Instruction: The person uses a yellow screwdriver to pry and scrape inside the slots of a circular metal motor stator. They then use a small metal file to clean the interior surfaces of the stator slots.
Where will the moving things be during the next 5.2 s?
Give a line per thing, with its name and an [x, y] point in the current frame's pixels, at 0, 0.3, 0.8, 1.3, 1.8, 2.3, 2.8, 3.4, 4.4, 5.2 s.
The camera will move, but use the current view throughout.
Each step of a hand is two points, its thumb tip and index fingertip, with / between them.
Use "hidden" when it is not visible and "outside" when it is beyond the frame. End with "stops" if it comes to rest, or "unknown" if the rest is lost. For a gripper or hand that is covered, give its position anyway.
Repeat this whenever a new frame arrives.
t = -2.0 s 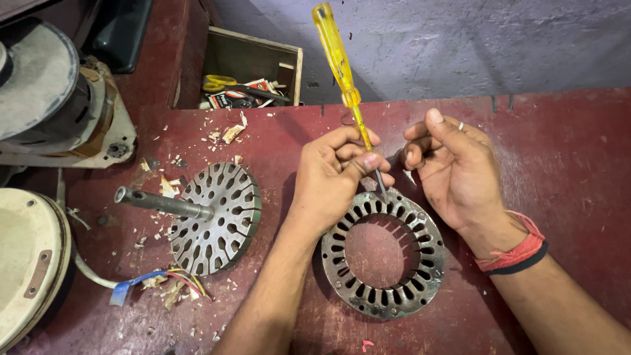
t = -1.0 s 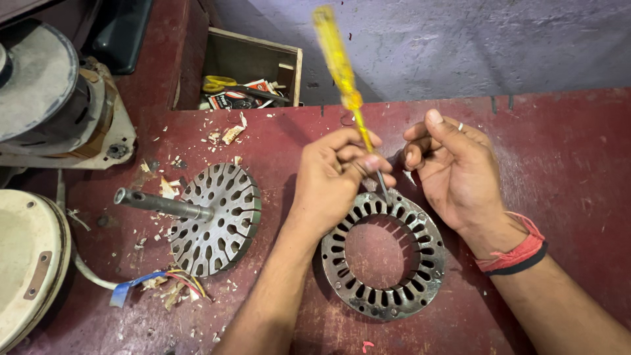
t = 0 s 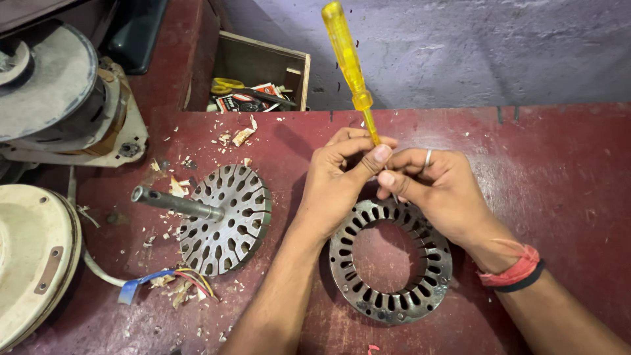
yellow screwdriver: [362, 101] [460, 93] [448, 93] [444, 93] [449, 91] [461, 97] [464, 104] [460, 107] [448, 112] [465, 105]
left hand: [387, 154]/[392, 145] [382, 144]/[390, 132] [392, 160]/[396, 143] stops
right hand: [386, 176]/[379, 170] [411, 158]/[406, 158] [404, 169]/[400, 167] [402, 172]/[398, 169] [398, 175]/[397, 172] [403, 177]/[401, 174] [401, 181]/[398, 180] [402, 181]/[402, 180] [396, 193]/[394, 191] [403, 179]/[403, 180]

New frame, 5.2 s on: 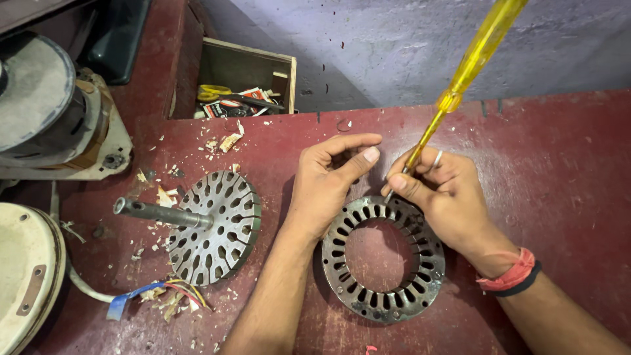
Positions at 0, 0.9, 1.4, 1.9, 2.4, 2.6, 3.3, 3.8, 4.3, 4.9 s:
yellow screwdriver: [449, 102] [443, 104] [420, 100] [448, 99] [422, 96] [418, 99] [403, 110] [406, 108] [413, 102] [412, 102]
right hand: [393, 178]/[392, 179] [389, 186]/[388, 185] [386, 186]/[392, 182] [388, 180]/[392, 174] [382, 180]/[387, 179] [379, 185]/[383, 183] [377, 198]/[381, 194] [378, 195]/[383, 190] stops

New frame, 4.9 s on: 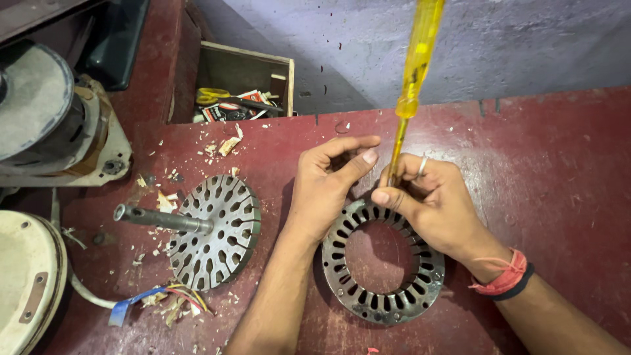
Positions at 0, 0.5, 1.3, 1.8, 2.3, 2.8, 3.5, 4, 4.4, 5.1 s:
yellow screwdriver: [406, 107] [400, 112] [410, 109] [405, 110] [408, 107] [418, 105] [524, 96] [526, 94] [537, 101] [448, 91]
slotted metal stator ring: [383, 259] [383, 259] [383, 259] [383, 259] [383, 259] [383, 259] [383, 259] [388, 265] [396, 257] [396, 252]
left hand: [373, 158]/[377, 145] [373, 159]/[377, 146] [389, 182]/[391, 163] [387, 175]/[391, 159] [389, 175]/[393, 159] [388, 174]/[394, 159] [391, 205]/[407, 164] [386, 238]/[421, 187] [392, 219]/[399, 136] [383, 168]/[396, 155]
right hand: [375, 198]/[380, 194] [375, 199]/[380, 197] [377, 189]/[374, 175] [376, 192]/[370, 176] [380, 187]/[379, 182] [380, 183]/[381, 181] [449, 134]/[451, 137] [445, 140]/[448, 142] [451, 153]/[446, 165] [397, 163]/[396, 164]

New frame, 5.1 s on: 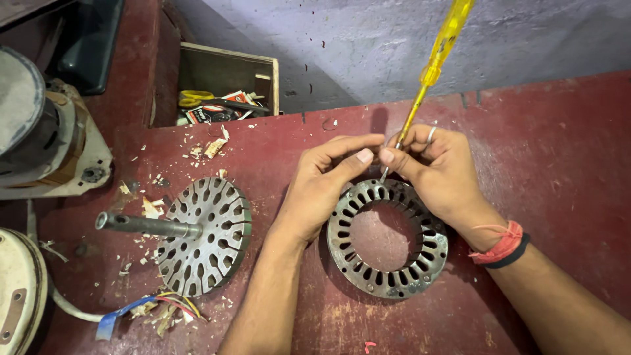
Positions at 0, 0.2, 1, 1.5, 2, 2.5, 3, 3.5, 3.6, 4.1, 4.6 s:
yellow screwdriver: [430, 76] [421, 78] [435, 79] [419, 82] [412, 85] [416, 87] [415, 87] [414, 86] [419, 84] [411, 83] [426, 86]
left hand: [369, 156]/[382, 142] [363, 151]/[381, 146] [361, 147]/[380, 146] stops
right hand: [383, 151]/[382, 152] [384, 159]/[381, 156] [382, 158]/[383, 157] [379, 166]/[377, 162] [376, 169]/[378, 168] [378, 170]/[377, 166] [376, 169]/[375, 165] [378, 166]/[375, 159] stops

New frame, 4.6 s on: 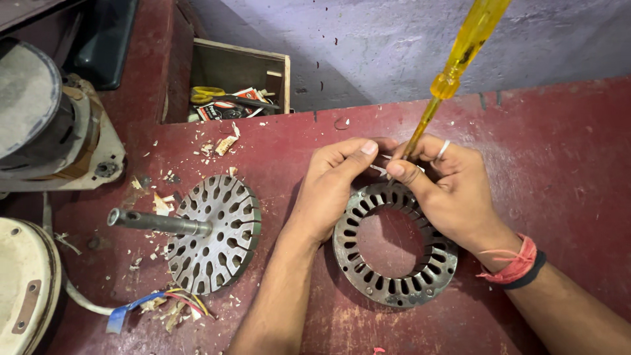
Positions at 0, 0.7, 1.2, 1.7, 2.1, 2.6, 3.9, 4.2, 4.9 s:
yellow screwdriver: [445, 86] [413, 88] [410, 89] [410, 91] [419, 91] [416, 88] [426, 88] [438, 86] [410, 92]
left hand: [372, 147]/[395, 149] [375, 146]/[398, 149] [382, 150]/[400, 147] [381, 154]/[398, 148] [371, 148]/[389, 138] [317, 128]/[323, 146] [322, 126]/[329, 146] stops
right hand: [394, 166]/[388, 160] [389, 172]/[385, 166] [389, 174]/[386, 168] [388, 176]/[384, 168] [390, 172]/[388, 171] [387, 173]/[389, 177] [390, 171]/[391, 173] [393, 168]/[393, 170] [387, 178]/[388, 180]

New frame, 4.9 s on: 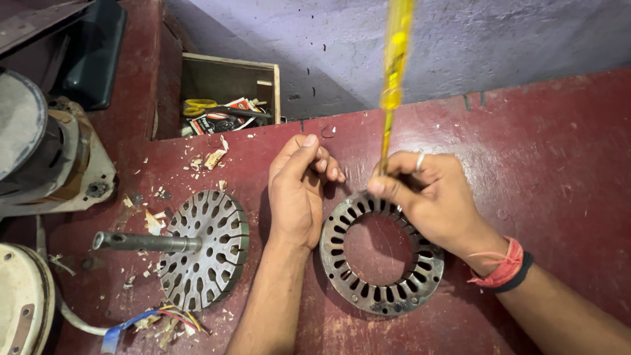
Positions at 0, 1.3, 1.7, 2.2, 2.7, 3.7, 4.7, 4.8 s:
yellow screwdriver: [390, 99] [511, 210] [514, 208] [511, 242] [519, 241] [516, 243] [519, 245] [505, 236]
left hand: [309, 140]/[316, 155] [324, 144]/[332, 152] [335, 146]/[339, 155] [333, 145]/[339, 151] [337, 145]/[342, 151] stops
right hand: [374, 185]/[375, 186] [391, 204]/[397, 198] [397, 207]/[402, 202] [400, 207]/[406, 202] [397, 206]/[404, 206] [397, 206]/[405, 207] stops

